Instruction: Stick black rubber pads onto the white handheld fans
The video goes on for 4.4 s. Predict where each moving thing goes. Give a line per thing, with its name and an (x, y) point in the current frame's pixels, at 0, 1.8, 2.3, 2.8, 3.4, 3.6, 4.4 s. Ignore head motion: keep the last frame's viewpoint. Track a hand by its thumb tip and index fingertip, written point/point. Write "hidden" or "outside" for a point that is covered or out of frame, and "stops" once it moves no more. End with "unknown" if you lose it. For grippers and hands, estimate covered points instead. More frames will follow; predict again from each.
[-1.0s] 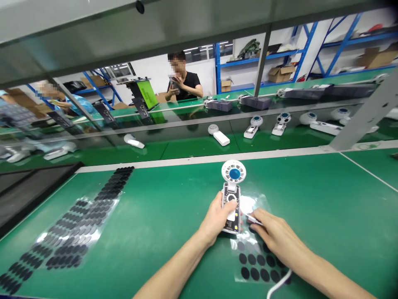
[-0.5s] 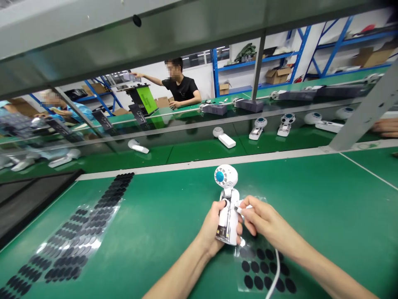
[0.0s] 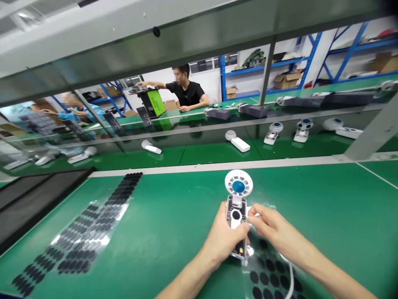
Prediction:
white handheld fan: (238, 212) (221, 136) stops
white handheld fan: (151, 147) (178, 154) (241, 205) (243, 198) (231, 189) (230, 190) (225, 191)
white charging cable: (291, 274) hidden outside (298, 273) (282, 264) (282, 267) (279, 266)
round black rubber pad: hidden hidden (262, 234) (259, 224) (244, 206) stops
left hand: (249, 225)/(240, 211) (182, 163)/(186, 162) (251, 215)/(242, 202) (251, 222)/(244, 203) (251, 225)/(246, 204) (251, 226)/(247, 204) (246, 211)/(245, 205)

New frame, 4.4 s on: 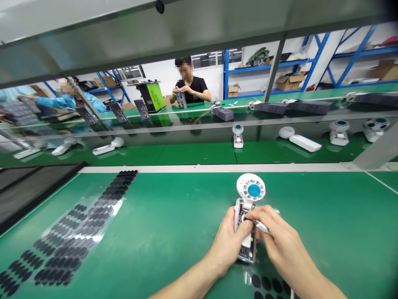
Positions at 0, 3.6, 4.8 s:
white handheld fan: (248, 218) (159, 146) (216, 141)
white handheld fan: (108, 147) (108, 147) (229, 214)
left hand: (252, 222)/(249, 214) (159, 155)/(147, 152) (221, 208)/(242, 229)

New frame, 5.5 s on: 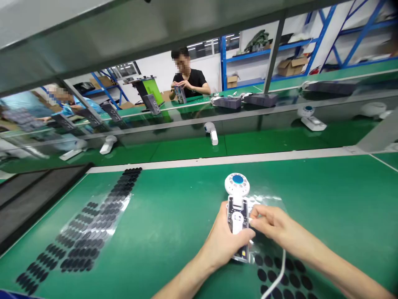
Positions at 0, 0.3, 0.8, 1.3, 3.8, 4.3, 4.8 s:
white handheld fan: (238, 216) (197, 189) (262, 202) (261, 209) (211, 133) stops
white handheld fan: (108, 145) (108, 145) (108, 145) (108, 145) (136, 143) (148, 143) (212, 185)
white charging cable: (282, 267) (337, 295) outside (313, 294) hidden hidden (259, 203)
round black rubber pad: hidden (301, 264) (301, 259) (288, 236) hidden hidden hidden
left hand: (254, 235)/(244, 213) (214, 191)/(205, 189) (272, 212)/(258, 201) (271, 226)/(262, 201) (144, 145)/(137, 142) (142, 145)/(146, 145) (218, 196)/(220, 186)
right hand: (242, 217)/(252, 229) (309, 224)/(310, 237) (303, 257)/(302, 266) (291, 232)/(295, 244) unknown

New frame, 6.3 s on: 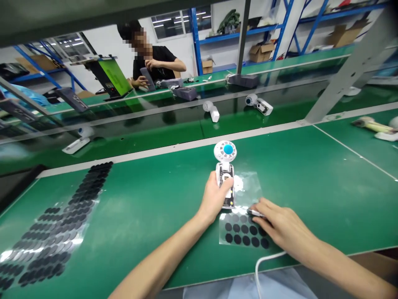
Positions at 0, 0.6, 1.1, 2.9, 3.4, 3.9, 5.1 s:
white handheld fan: (226, 174) (228, 179) (226, 180) (160, 111) (207, 107) stops
white handheld fan: (78, 140) (78, 140) (78, 140) (78, 140) (107, 127) (154, 136) (215, 183)
white charging cable: (271, 257) (274, 241) (254, 221) hidden hidden (230, 179) (260, 239)
round black rubber pad: (251, 215) (254, 205) (226, 179) hidden hidden hidden hidden
left hand: (232, 178)/(226, 176) (236, 188)/(229, 179) (234, 191)/(230, 177) (176, 118)/(173, 119) (120, 137)/(117, 137) (174, 147)/(176, 153) (216, 189)/(206, 180)
right hand: (257, 216)/(254, 219) (255, 198)/(258, 207) (230, 177)/(231, 188) unknown

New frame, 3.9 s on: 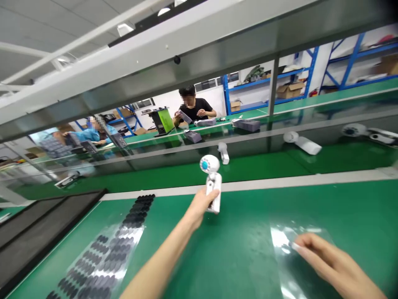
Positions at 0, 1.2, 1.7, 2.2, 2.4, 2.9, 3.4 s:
white handheld fan: (212, 184) (293, 263) (307, 255) (296, 250) (298, 254) (296, 256) (293, 254)
white charging cable: (296, 247) outside outside outside outside outside outside
round black rubber pad: hidden hidden outside outside (326, 285) (297, 251) (292, 252)
left hand: (217, 186)/(216, 192) (283, 264)/(262, 242) (318, 268)/(290, 243) (311, 264)/(286, 240) (306, 273)/(286, 239) (308, 284)/(289, 238) (309, 282)/(290, 239)
right hand: (293, 246)/(296, 260) (345, 285)/outside outside outside (331, 279)/outside (299, 243)/(308, 260) (297, 251)/(304, 268)

